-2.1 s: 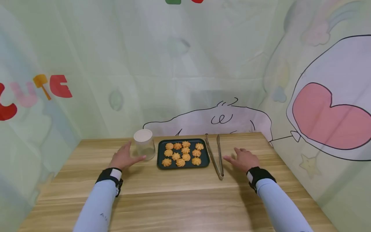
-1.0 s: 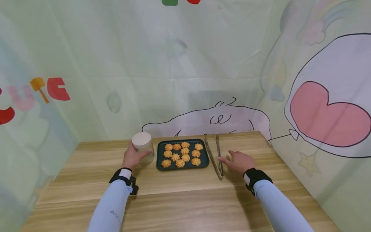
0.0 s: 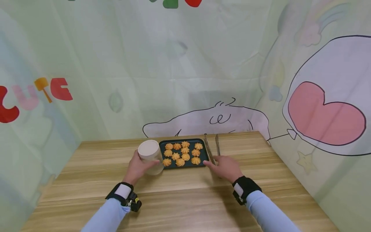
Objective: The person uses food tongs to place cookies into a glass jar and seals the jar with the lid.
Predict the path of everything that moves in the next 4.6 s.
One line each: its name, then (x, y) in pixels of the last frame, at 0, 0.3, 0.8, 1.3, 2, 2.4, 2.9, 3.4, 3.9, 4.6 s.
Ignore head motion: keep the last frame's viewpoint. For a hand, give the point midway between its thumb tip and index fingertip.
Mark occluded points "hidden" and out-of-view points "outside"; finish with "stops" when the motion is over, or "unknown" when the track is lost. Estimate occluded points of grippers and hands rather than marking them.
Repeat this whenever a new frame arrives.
clear glass jar: (152, 160) (163, 165) (177, 174) (181, 177) stops
round white jar lid: (148, 148) (161, 154) (176, 162) (180, 165) stops
left hand: (156, 153) (168, 158) (181, 166) (186, 169) stops
right hand: (212, 160) (203, 162) (198, 160) (185, 158) (179, 164) stops

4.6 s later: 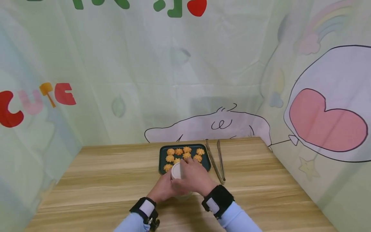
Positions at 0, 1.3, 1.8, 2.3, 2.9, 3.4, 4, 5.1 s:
round white jar lid: (181, 171) (182, 171) (182, 171) (182, 171) (182, 171) (182, 171) (182, 170) (196, 157)
right hand: (181, 171) (180, 172) (178, 170) (179, 173) (179, 171) (177, 169) (181, 171) (194, 157)

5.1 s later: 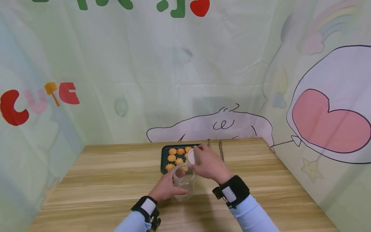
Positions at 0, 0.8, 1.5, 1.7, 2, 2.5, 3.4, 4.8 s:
clear glass jar: (184, 182) (184, 183) (183, 183) (184, 183) (184, 183) (169, 176) (143, 170) (143, 169)
round white jar lid: (198, 157) (234, 148) (248, 164) (249, 168) (250, 172) stops
left hand: (191, 177) (191, 177) (191, 177) (191, 178) (191, 177) (176, 170) (149, 165) (141, 174)
right hand: (196, 157) (232, 148) (248, 165) (249, 169) (250, 173) (250, 170) (246, 166) (222, 164)

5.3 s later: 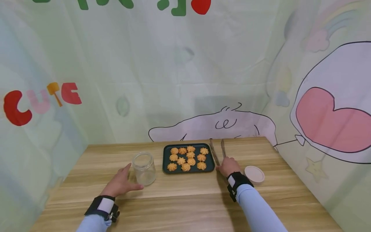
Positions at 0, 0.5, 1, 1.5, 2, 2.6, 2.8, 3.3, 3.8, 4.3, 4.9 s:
clear glass jar: (144, 169) (144, 169) (144, 169) (145, 168) (145, 168) (145, 169) (145, 168) (151, 167) stops
metal food tongs: (221, 159) (224, 156) (228, 152) (222, 148) (215, 153) (214, 163) (214, 164) (213, 165) (213, 164) (213, 163) (203, 154)
orange swirl cookie: (201, 166) (201, 166) (201, 166) (201, 166) (201, 166) (201, 166) (201, 166) (201, 165) (201, 165) (199, 162) (188, 151)
left hand: (142, 174) (143, 172) (145, 165) (149, 161) (150, 162) (151, 161) (151, 162) (156, 160) stops
right hand: (225, 166) (231, 165) (236, 161) (230, 157) (225, 161) (226, 168) (226, 169) (225, 170) (226, 169) (226, 168) (216, 162)

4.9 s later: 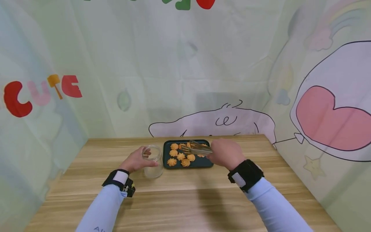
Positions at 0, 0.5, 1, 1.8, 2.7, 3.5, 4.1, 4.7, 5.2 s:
metal food tongs: (204, 150) (189, 146) (172, 148) (179, 148) (205, 151) (211, 157) (211, 158) (213, 157) (212, 154)
orange swirl cookie: (188, 147) (171, 142) (153, 145) (152, 171) stops
right hand: (216, 158) (201, 155) (185, 158) (190, 156) (214, 160) (221, 167) (222, 168) (223, 167) (222, 163)

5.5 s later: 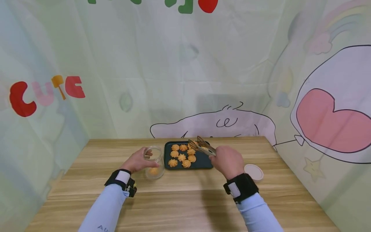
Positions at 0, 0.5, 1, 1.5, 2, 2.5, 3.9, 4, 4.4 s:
metal food tongs: (209, 150) (199, 147) (185, 148) (174, 152) (174, 152) (187, 148) (203, 160) stops
orange swirl cookie: (195, 144) (183, 139) (168, 141) (155, 146) (153, 169) stops
right hand: (218, 160) (208, 157) (197, 158) (186, 161) (187, 161) (199, 157) (213, 167) stops

